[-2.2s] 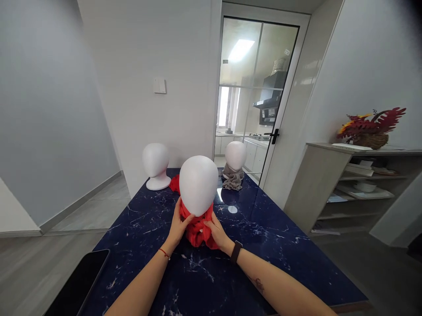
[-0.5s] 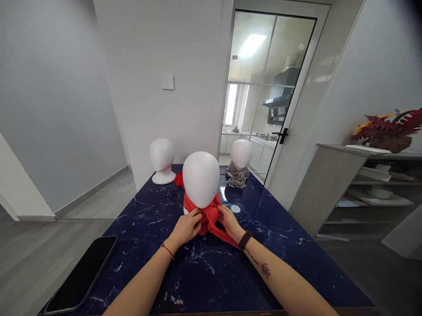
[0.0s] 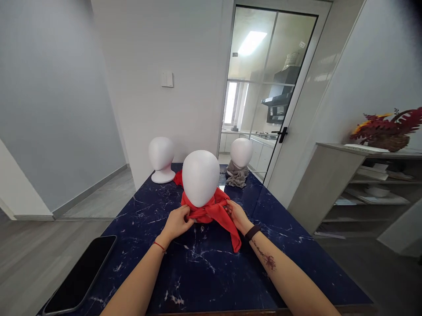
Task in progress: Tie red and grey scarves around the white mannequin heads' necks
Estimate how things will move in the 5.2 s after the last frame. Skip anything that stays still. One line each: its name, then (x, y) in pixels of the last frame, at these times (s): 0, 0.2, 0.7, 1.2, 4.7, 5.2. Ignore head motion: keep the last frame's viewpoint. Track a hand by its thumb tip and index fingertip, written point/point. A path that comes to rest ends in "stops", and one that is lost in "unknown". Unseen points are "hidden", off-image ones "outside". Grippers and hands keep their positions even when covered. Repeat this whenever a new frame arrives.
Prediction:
coral red scarf: (212, 212) (211, 212) (212, 217) (210, 213) (157, 204) (164, 216)
left hand: (190, 219)/(187, 220) (188, 218)/(182, 219) (199, 229)/(199, 216) (195, 225)/(197, 229) (150, 195)/(161, 195) (175, 212)/(170, 207)
right hand: (225, 200)/(225, 201) (226, 201)/(225, 201) (219, 204)/(216, 204) (224, 200)/(223, 202) (154, 210)/(147, 209) (203, 211)/(211, 200)

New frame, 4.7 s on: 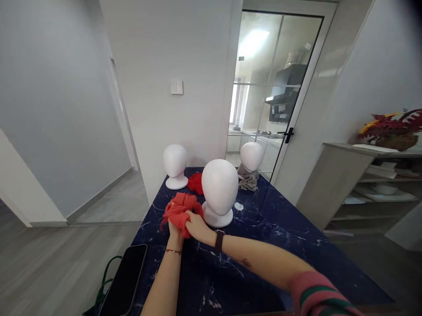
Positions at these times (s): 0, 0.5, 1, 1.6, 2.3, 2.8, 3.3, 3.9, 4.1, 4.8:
white mannequin head: (220, 190) (220, 189) (225, 186) (278, 188) (274, 192) (207, 179) (164, 185) (166, 182) (170, 181) (170, 181)
coral red scarf: (183, 213) (187, 224) (194, 214) (201, 205) (217, 204) stops
left hand: (174, 204)/(184, 203) (196, 219)/(191, 214) unknown
right hand: (182, 219)/(175, 218) (224, 217)/(230, 205) (221, 209)/(229, 199) (259, 209)/(265, 203) (252, 215)/(262, 207) (209, 205)/(219, 189) (195, 225)/(195, 204) (224, 215)/(221, 208) (234, 207)/(233, 204) (249, 177)/(250, 173)

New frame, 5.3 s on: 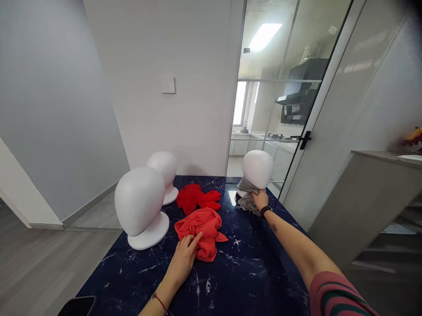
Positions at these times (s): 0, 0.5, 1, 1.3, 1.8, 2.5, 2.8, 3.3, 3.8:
coral red scarf: (201, 230) (188, 225) (186, 229) stops
white mannequin head: (257, 171) (278, 222) (242, 261) (237, 261) stops
grey scarf: (248, 197) (276, 281) outside outside outside outside outside outside outside
left hand: (193, 249)/(201, 232) (189, 247)/(196, 233) (206, 292)/(213, 270) outside outside outside outside outside outside
right hand: (252, 192)/(255, 190) (283, 272)/(275, 264) outside outside outside outside outside outside outside

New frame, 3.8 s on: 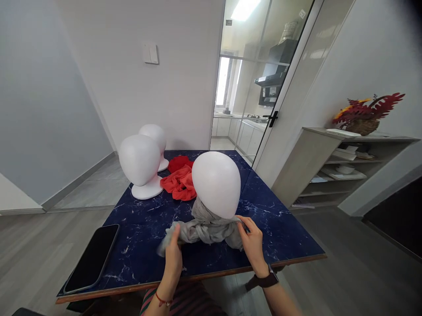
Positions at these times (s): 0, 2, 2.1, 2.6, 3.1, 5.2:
grey scarf: (208, 230) (193, 258) (238, 254) (195, 210) (172, 243) (180, 232)
left hand: (182, 231)/(186, 226) (171, 226)/(179, 218) (171, 225)/(180, 217) (175, 225)/(183, 218) (170, 223)/(176, 221) (174, 235)/(167, 224)
right hand: (238, 222)/(234, 219) (198, 240)/(190, 248) (241, 238)/(234, 238) (252, 175)/(249, 174) (192, 252)/(165, 252) unknown

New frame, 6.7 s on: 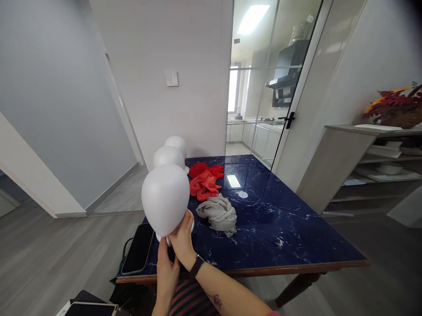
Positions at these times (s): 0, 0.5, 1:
left hand: (178, 248)/(165, 233) (179, 252)/(172, 238) (205, 280)/(207, 257)
right hand: (171, 228)/(185, 208) (215, 221)/(215, 207) (257, 257)/(252, 247)

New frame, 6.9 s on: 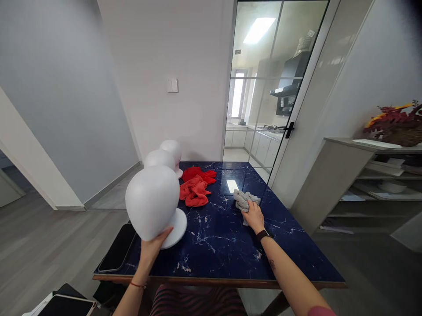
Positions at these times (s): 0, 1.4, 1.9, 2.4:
white mannequin head: (154, 205) (208, 192) stops
grey scarf: (245, 202) (247, 206) (251, 246) (237, 248)
left hand: (171, 227)/(160, 218) (216, 215)/(200, 200) (214, 258)/(230, 261) outside/(228, 276)
right hand: (244, 207)/(247, 202) (263, 201)/(259, 197) (233, 281)/(224, 264) (237, 274)/(221, 256)

